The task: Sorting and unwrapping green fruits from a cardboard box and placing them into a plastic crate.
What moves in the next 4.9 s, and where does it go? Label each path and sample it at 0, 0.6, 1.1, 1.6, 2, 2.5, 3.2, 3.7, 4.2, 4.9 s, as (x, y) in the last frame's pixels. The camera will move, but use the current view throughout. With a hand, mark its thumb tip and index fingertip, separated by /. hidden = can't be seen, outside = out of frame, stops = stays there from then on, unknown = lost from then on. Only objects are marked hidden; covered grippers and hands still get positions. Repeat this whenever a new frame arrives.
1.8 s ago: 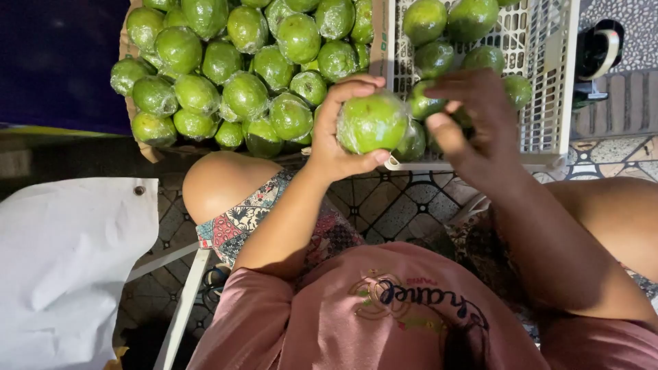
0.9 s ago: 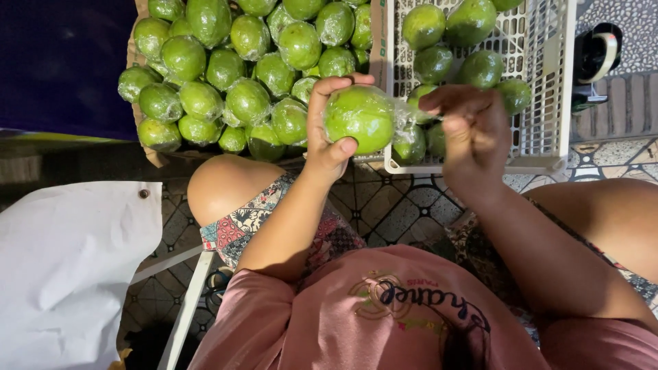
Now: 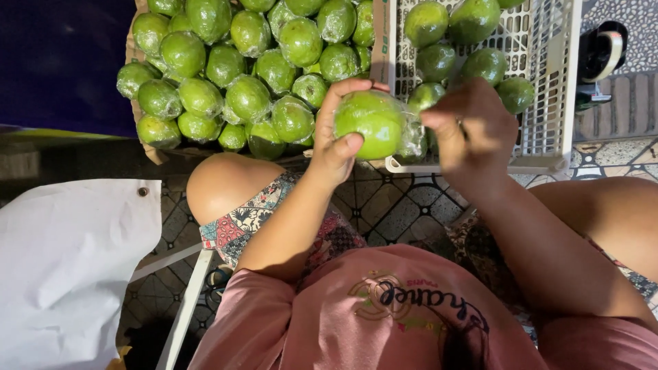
green fruit in clear plastic wrap: (369, 124) (351, 115) (356, 118) (364, 122) (361, 117) (387, 130) (429, 177) (395, 132) (413, 141) (413, 131)
left hand: (359, 138)/(366, 90) (332, 125)/(345, 80) (344, 133)/(348, 81) (345, 129)/(363, 87) (337, 115)/(360, 82) (371, 100)/(406, 114) (423, 156)/(445, 160) (372, 91)/(387, 101) (382, 119)/(381, 125) (390, 137)/(390, 134)
right hand: (439, 101)/(431, 124) (412, 124)/(406, 126) (437, 107)/(433, 113) (409, 110)/(404, 110) (396, 153)/(416, 99) (415, 116)/(421, 123) (413, 141)/(419, 154) (376, 157)/(383, 111) (447, 112)/(393, 135) (451, 105)/(407, 121)

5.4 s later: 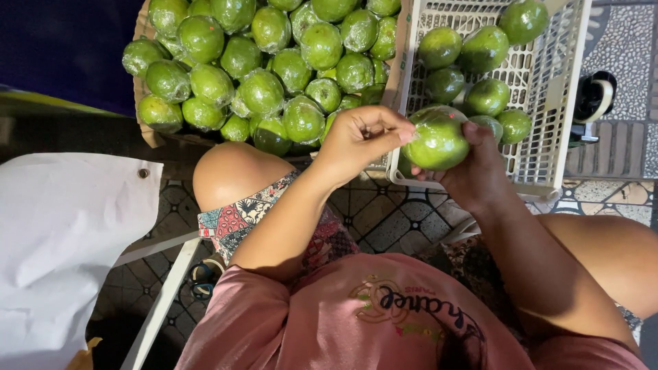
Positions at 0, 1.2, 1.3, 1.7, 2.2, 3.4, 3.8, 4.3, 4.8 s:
green fruit in clear plastic wrap: (436, 139) (437, 129) (436, 131) (429, 135) (414, 145) (423, 156) (420, 155) (422, 151) (424, 114)
left hand: (409, 134)/(413, 130) (404, 122)/(389, 90) (404, 120)/(387, 87) (393, 117)/(438, 128) (390, 121)/(430, 129) (405, 133)/(438, 139) (402, 133)/(437, 138) (405, 131)/(438, 135) (409, 111)/(407, 83)
right hand: (470, 120)/(425, 132) (455, 128)/(447, 106) (453, 130)/(444, 109) (450, 143)/(434, 106) outside (600, 153)/(604, 150) (588, 161)/(589, 154) (601, 170)/(593, 162) (532, 47)/(518, 39)

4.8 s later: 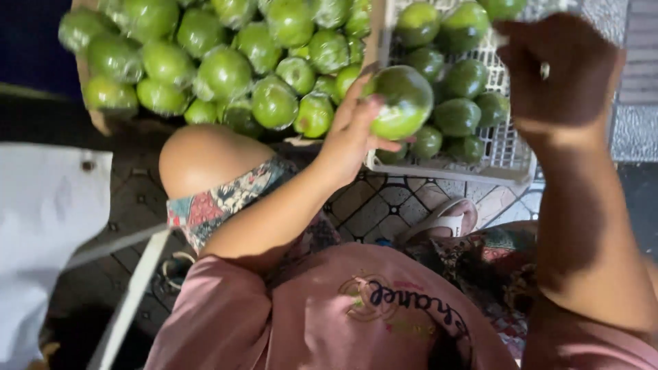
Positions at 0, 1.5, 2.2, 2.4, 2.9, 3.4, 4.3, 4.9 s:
green fruit in clear plastic wrap: (398, 103) (361, 93) (356, 92) (355, 95) (346, 103) (374, 108) (351, 110) (332, 104)
left hand: (381, 100)/(381, 69) (362, 152)/(343, 59) (369, 122)/(330, 64) (367, 131)/(330, 65) (364, 145)/(318, 68) (306, 107)/(335, 41) (323, 80)/(360, 80) (298, 92)/(323, 64)
right hand: (507, 33)/(492, 24) (379, 124)/(385, 91) (392, 111)/(398, 95) (379, 114)/(395, 101) (361, 143)/(403, 83) (362, 160)/(389, 72) (376, 108)/(377, 121) (374, 141)/(388, 130)

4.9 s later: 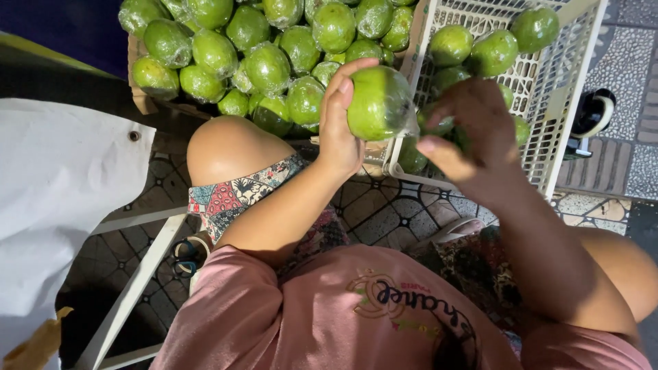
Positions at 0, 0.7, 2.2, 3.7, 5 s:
green fruit in clear plastic wrap: (378, 103) (377, 106) (393, 111) (426, 169) (416, 130)
left hand: (350, 88)/(374, 65) (344, 81)/(384, 71) (374, 81)/(400, 97) (441, 156)/(440, 161) (375, 93)/(386, 112)
right hand: (421, 140)/(431, 133) (428, 132)/(438, 122) (426, 118)/(425, 120) (424, 133)/(427, 142) (454, 107)/(416, 99)

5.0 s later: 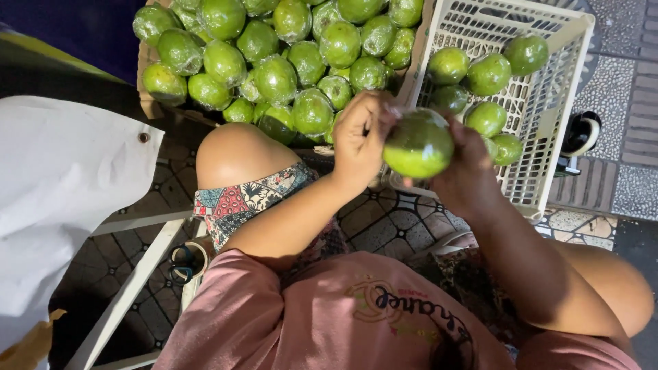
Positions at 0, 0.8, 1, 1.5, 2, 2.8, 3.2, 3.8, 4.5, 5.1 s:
green fruit in clear plastic wrap: (418, 144) (432, 165) (432, 165) (440, 143) (437, 145) (437, 143) (440, 142) (428, 161) (420, 150) (415, 152)
left hand: (381, 108)/(390, 126) (419, 158)/(413, 150) (420, 159)/(424, 152) (406, 129)/(420, 125) (409, 135)/(409, 132) (410, 127)/(410, 125) (414, 135)/(414, 126) (407, 134)/(449, 143) (409, 128)/(436, 130) (407, 133)/(426, 134)
right hand: (454, 123)/(419, 115) (453, 122)/(405, 149) (456, 125)/(409, 151) (474, 115)/(436, 120) (458, 132)/(439, 115) (460, 144)/(450, 114) (455, 140)/(440, 113) (421, 193)/(427, 126) (574, 176)/(569, 177) (565, 164)/(559, 174)

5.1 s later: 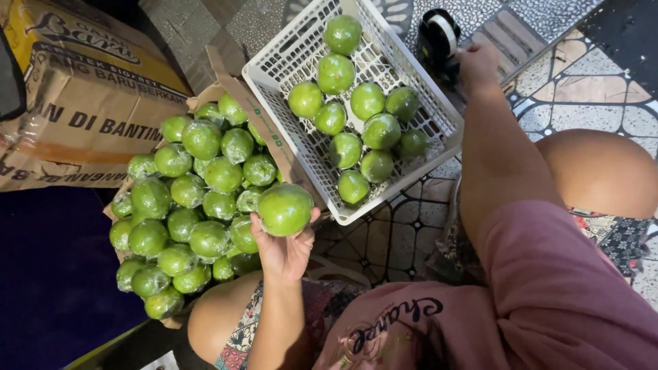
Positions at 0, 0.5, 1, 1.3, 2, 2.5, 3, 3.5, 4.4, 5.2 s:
green fruit in clear plastic wrap: (285, 210) (286, 207) (282, 212) (273, 214) (249, 208) (215, 244) (210, 252) (216, 225) (245, 150) hidden
left hand: (255, 214)/(287, 185) (256, 211)/(288, 184) (250, 216)/(285, 189) (240, 221)/(275, 187) (248, 216)/(230, 191) (231, 236)/(207, 219) (194, 284)/(203, 227) (242, 221)/(193, 215) (225, 220)/(218, 191) (278, 210)/(276, 195)
right hand: (458, 47)/(461, 60) (474, 58)/(471, 64) (473, 65)/(468, 71) (491, 43)/(492, 39) (260, 194)/(210, 172) (231, 255)/(196, 251) (231, 252)/(205, 244) (232, 228)/(205, 211) (237, 150)/(226, 145) (360, 54)/(367, 45)

